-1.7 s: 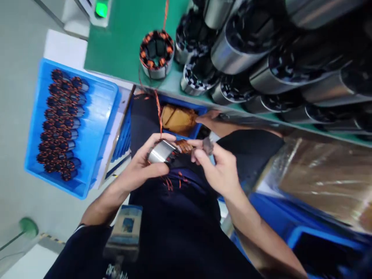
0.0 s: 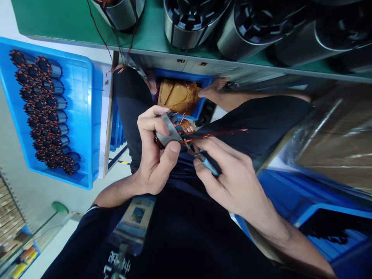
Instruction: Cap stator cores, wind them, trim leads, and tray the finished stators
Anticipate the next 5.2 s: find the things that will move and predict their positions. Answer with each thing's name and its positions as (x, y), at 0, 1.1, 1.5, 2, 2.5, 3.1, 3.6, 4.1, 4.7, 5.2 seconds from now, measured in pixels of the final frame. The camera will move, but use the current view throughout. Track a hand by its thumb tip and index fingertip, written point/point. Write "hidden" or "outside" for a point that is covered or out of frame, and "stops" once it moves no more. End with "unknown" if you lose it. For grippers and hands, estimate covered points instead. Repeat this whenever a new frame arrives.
copper-wound stator: (167, 130) (164, 101) (178, 128) (179, 139) (181, 138) (178, 137) (183, 143) (183, 132) (185, 125) (188, 123)
blue-handled wire cutters: (205, 159) (179, 99) (207, 126) (209, 149) (216, 158) (214, 154) (218, 158) (205, 137) (201, 124) (215, 127)
left hand: (176, 142)/(166, 136) (169, 104)/(167, 102) (173, 139)/(169, 106) (177, 134)/(184, 121) (187, 147)/(184, 121) (184, 145)/(177, 126) (194, 158)/(188, 134) (189, 123)/(182, 121) (185, 113)/(181, 117) (197, 116)/(182, 107)
right hand: (198, 158)/(184, 152) (170, 96)/(176, 110) (183, 141)/(187, 139) (183, 156)/(185, 147) (207, 154)/(190, 133) (207, 151)/(191, 125) (209, 155)/(192, 130) (199, 137)/(188, 120) (196, 125)/(189, 119) (210, 133)/(201, 106)

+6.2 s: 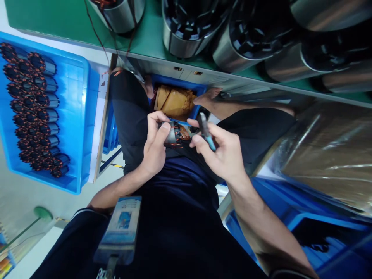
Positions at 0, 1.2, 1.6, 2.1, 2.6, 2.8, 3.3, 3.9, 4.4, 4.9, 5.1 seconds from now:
copper-wound stator: (174, 134) (67, 153) (54, 156) (58, 150) stops
copper-wound stator: (118, 11) (118, 11) (118, 11) outside (141, 135) (164, 151) (168, 139) (161, 134) (166, 139) (169, 140) (169, 139)
blue-handled wire cutters: (206, 132) (173, 141) (162, 147) (169, 159) (248, 140) (217, 150) (253, 150) (200, 163) (206, 170) (203, 167) (205, 166)
left hand: (169, 122)/(164, 123) (71, 152)/(70, 155) (59, 149)/(49, 150) (146, 8)/outside (140, 151)/(139, 114) (183, 162)/(180, 142) (170, 155)/(161, 150) (165, 155)/(153, 149) (179, 173)/(162, 158) (173, 162)/(163, 154) (175, 160)/(164, 152)
right hand: (187, 138)/(182, 124) (157, 149)/(160, 140) (152, 155)/(153, 144) (167, 165)/(156, 155) (196, 139)/(186, 130) (160, 141)/(162, 137) (174, 145)/(182, 154) (195, 164)/(183, 156) (202, 168)/(189, 166) (196, 167)/(181, 163) (197, 164)/(181, 159)

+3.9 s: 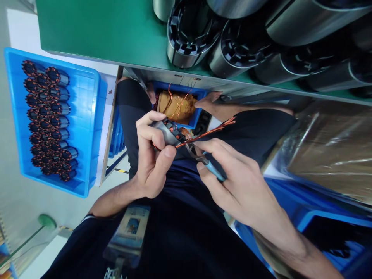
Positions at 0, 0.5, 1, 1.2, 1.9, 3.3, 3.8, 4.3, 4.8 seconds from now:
copper-wound stator: (167, 134) (172, 139) (175, 139) (175, 139) (167, 111) (177, 138) (176, 142) (180, 142) (184, 142)
blue-handled wire cutters: (205, 160) (211, 165) (208, 163) (209, 162) (181, 114) (211, 158) (211, 155) (211, 160) (214, 150)
left hand: (173, 152)/(161, 147) (186, 168)/(170, 154) (180, 158)/(170, 151) (182, 156)/(171, 150) (170, 104)/(167, 110) (181, 144)/(180, 125) (174, 145)/(177, 127) unknown
right hand: (200, 161)/(188, 153) (207, 164)/(195, 162) (201, 164)/(187, 160) (202, 161)/(187, 156) (170, 122)/(176, 121) (203, 156)/(188, 136) (204, 155)/(189, 134) (202, 155)/(188, 139) (208, 150)/(197, 122)

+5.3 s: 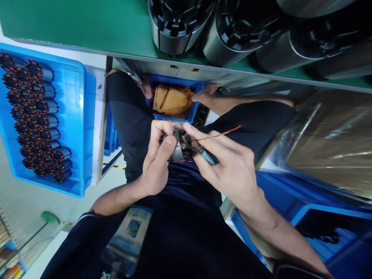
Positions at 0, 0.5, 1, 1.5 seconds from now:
copper-wound stator: (177, 146) (169, 141) (134, 146) (66, 148)
blue-handled wire cutters: (202, 151) (197, 140) (174, 140) (176, 140)
left hand: (175, 133)/(169, 139) (176, 147)/(163, 133) (141, 166)/(127, 156) (71, 145)/(70, 148)
right hand: (195, 149)/(180, 125) (172, 157)/(179, 151) (152, 157)/(149, 146) (160, 150)/(163, 141)

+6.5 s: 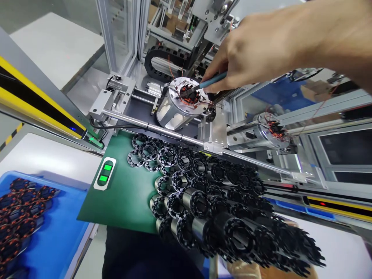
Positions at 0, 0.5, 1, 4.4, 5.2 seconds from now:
blue-handled wire cutters: (205, 84) outside outside outside outside
right hand: (194, 92)/(204, 83) outside outside/(311, 250) (255, 233)/(258, 232) unknown

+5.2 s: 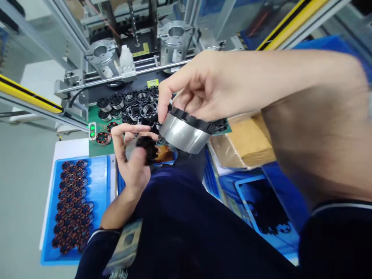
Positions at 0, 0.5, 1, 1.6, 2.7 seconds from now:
steel stator core with black caps: (186, 131) (124, 124) (130, 122) (131, 116) (182, 24)
steel stator core with black caps: (143, 151) (108, 150) (121, 145) (126, 140) (116, 129)
left hand: (149, 148)/(135, 128) (126, 145)/(110, 117) (149, 140)/(122, 110) (151, 133)/(127, 110) (119, 124)/(119, 123)
right hand: (177, 123)/(160, 125) (117, 110)/(118, 111) (124, 124)/(125, 116) (126, 119)/(125, 111) (180, 44)/(174, 27)

